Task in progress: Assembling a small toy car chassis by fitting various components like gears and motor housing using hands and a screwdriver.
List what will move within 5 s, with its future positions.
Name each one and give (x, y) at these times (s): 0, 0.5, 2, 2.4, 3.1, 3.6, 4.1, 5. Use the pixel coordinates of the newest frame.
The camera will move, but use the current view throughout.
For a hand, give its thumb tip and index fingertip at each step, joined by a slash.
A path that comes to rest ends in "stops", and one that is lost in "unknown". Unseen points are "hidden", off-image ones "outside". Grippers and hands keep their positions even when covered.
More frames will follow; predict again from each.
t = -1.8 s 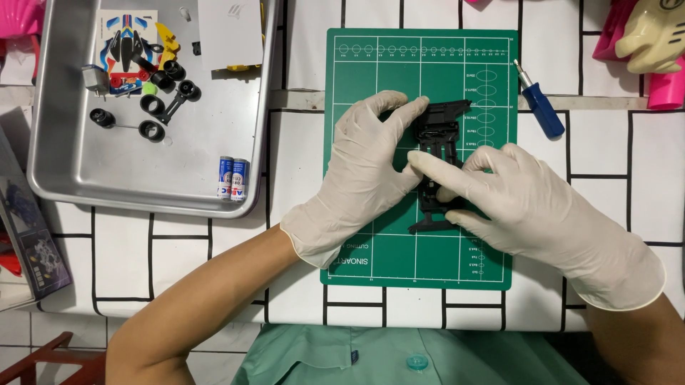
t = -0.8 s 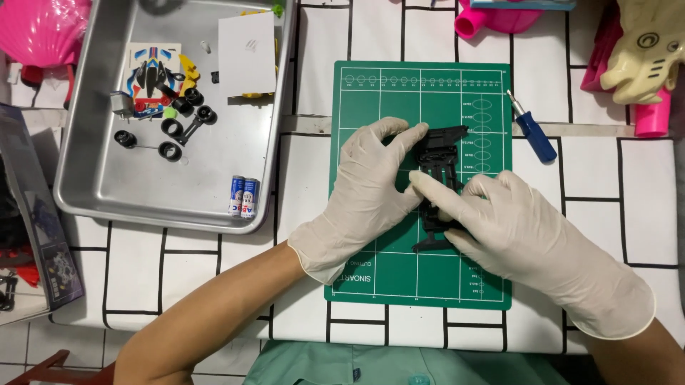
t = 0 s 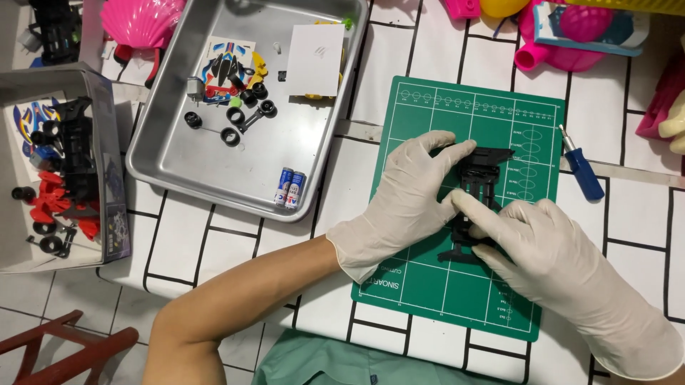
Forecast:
small black plastic gear cover: hidden hidden hidden hidden (285, 73) (280, 72) (278, 54) (494, 151)
white paper card: (315, 60) (315, 60) (315, 60) (320, 43) (316, 39) stops
left hand: (457, 192)/(470, 141) (455, 180)/(469, 133) (301, 74)/(303, 60) (284, 85)/(307, 64) (294, 81)/(293, 27) (280, 74)/(286, 32) (285, 67)/(277, 15) (485, 180)/(516, 126)
right hand: (478, 238)/(459, 196) (590, 160)/(583, 150) (578, 166)/(581, 142) (576, 164)/(565, 148) (567, 169)/(559, 164) (571, 172)/(565, 154) (569, 173)/(567, 152) (540, 199)/(544, 177)

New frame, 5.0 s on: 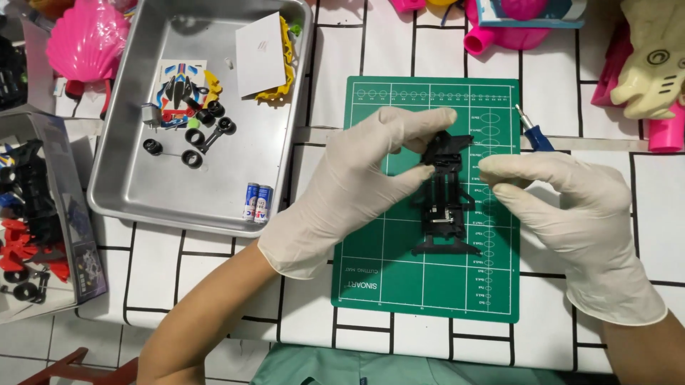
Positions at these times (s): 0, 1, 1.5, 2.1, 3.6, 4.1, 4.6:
black toy car chassis: (445, 196) (445, 196) (445, 196) (445, 196) (433, 196) (434, 196) (428, 196)
small black plastic gear cover: (436, 145) (469, 157) (441, 149) (438, 153) (415, 129) (419, 135) (418, 136)
left hand: (435, 174)/(448, 119) (475, 175)/(477, 129) (420, 157)/(425, 121) (417, 158)/(428, 135) (405, 139)/(404, 119) (410, 145)/(410, 125) (410, 145)/(408, 125)
right hand: (493, 186)/(493, 164) (474, 179)/(484, 158) (454, 162)/(455, 155) (451, 157)/(450, 153) (441, 166)/(438, 162) (440, 165)/(438, 162) (432, 156)/(427, 167)

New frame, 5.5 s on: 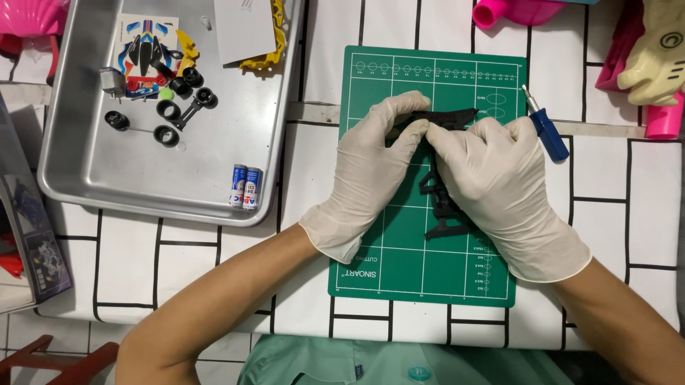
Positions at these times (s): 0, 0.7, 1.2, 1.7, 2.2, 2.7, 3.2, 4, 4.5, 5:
black toy car chassis: (442, 181) (444, 180) (442, 180) (448, 184) (445, 182) (447, 182) (451, 180) (454, 180) (456, 181) (468, 184)
small black plastic gear cover: (410, 119) (396, 124) (402, 129) (414, 144) (414, 144) (414, 144) (414, 144) (414, 144) (417, 139) (444, 133)
left hand: (423, 124)/(425, 103) (415, 118)/(421, 111) (417, 135)/(425, 105) (438, 169)/(438, 99) (436, 168)/(436, 99) (435, 169)/(444, 99) (441, 174)/(449, 95) (418, 166)/(440, 93) (402, 152)/(425, 87) (425, 152)/(460, 77)
right hand: (456, 120)/(438, 128) (446, 123)/(437, 124) (448, 116)/(428, 119) (465, 117)/(427, 116) (469, 113)/(434, 116) (468, 124)/(436, 108) (468, 129)/(457, 101) (480, 131)/(473, 108) (482, 125)/(477, 103) (468, 155)/(457, 107)

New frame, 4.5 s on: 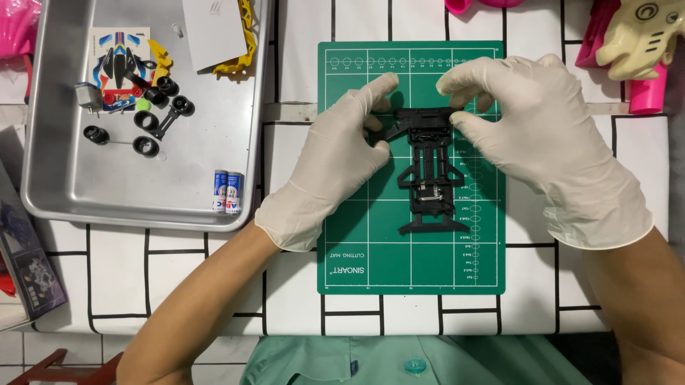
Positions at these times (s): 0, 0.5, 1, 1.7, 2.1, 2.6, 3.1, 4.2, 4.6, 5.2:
black toy car chassis: (430, 171) (439, 173) (439, 173) (439, 173) (439, 173) (435, 170) (434, 172) (444, 172) stops
small black plastic gear cover: (394, 132) (415, 124) (432, 113) (435, 112) (438, 118) (429, 120) (428, 124) stops
left hand: (378, 146)/(395, 79) (397, 144)/(418, 68) (425, 132)/(418, 75) (417, 118)/(413, 99) (430, 122)/(429, 117) (409, 117)/(413, 87) (414, 128)/(419, 103) (415, 137)/(420, 121) (419, 157)/(419, 121) (418, 144)/(420, 125)
right hand: (453, 114)/(445, 91) (438, 144)/(423, 97) (455, 119)/(443, 85) (478, 102)/(467, 95) (469, 113)/(455, 108) (459, 125)/(457, 114) (447, 136)/(447, 124) stops

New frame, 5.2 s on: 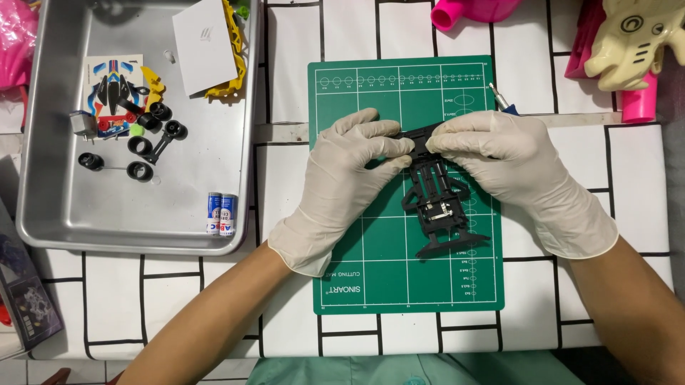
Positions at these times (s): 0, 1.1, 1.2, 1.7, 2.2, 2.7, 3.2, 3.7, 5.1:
left hand: (408, 162)/(409, 143) (409, 159)/(408, 148) (405, 148)/(407, 126) (408, 150)/(399, 125) (407, 154)/(401, 130) (411, 164)/(402, 127) (421, 154)/(413, 117) (419, 150)/(414, 150) (422, 152)/(413, 154)
right hand: (436, 154)/(431, 143) (439, 147)/(429, 146) (434, 153)/(429, 147) (432, 155)/(429, 150) (431, 157)/(428, 150) (429, 162)/(429, 110) (439, 156)/(445, 107) (433, 155)/(442, 109) (431, 153)/(437, 112)

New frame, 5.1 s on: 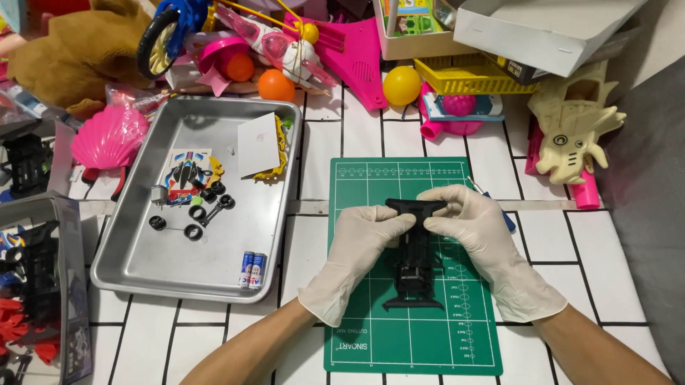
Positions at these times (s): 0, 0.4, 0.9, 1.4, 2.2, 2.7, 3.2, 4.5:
small black plastic gear cover: (418, 214) (418, 212) (418, 209) (417, 210) (415, 209) (414, 211) (414, 210) (404, 218)
left hand: (415, 221)/(408, 224) (416, 220)/(408, 221) (418, 211)/(411, 221) (416, 211)/(409, 219) (409, 217)/(404, 217) (403, 218)/(402, 215) (405, 226)/(391, 186) (397, 230)/(388, 198)
right hand: (422, 224)/(426, 193) (422, 224)/(426, 192) (424, 217)/(427, 186) (424, 220)/(427, 188) (420, 220)/(426, 189) (421, 221)/(425, 188) (423, 223)/(424, 186) (417, 226)/(408, 205)

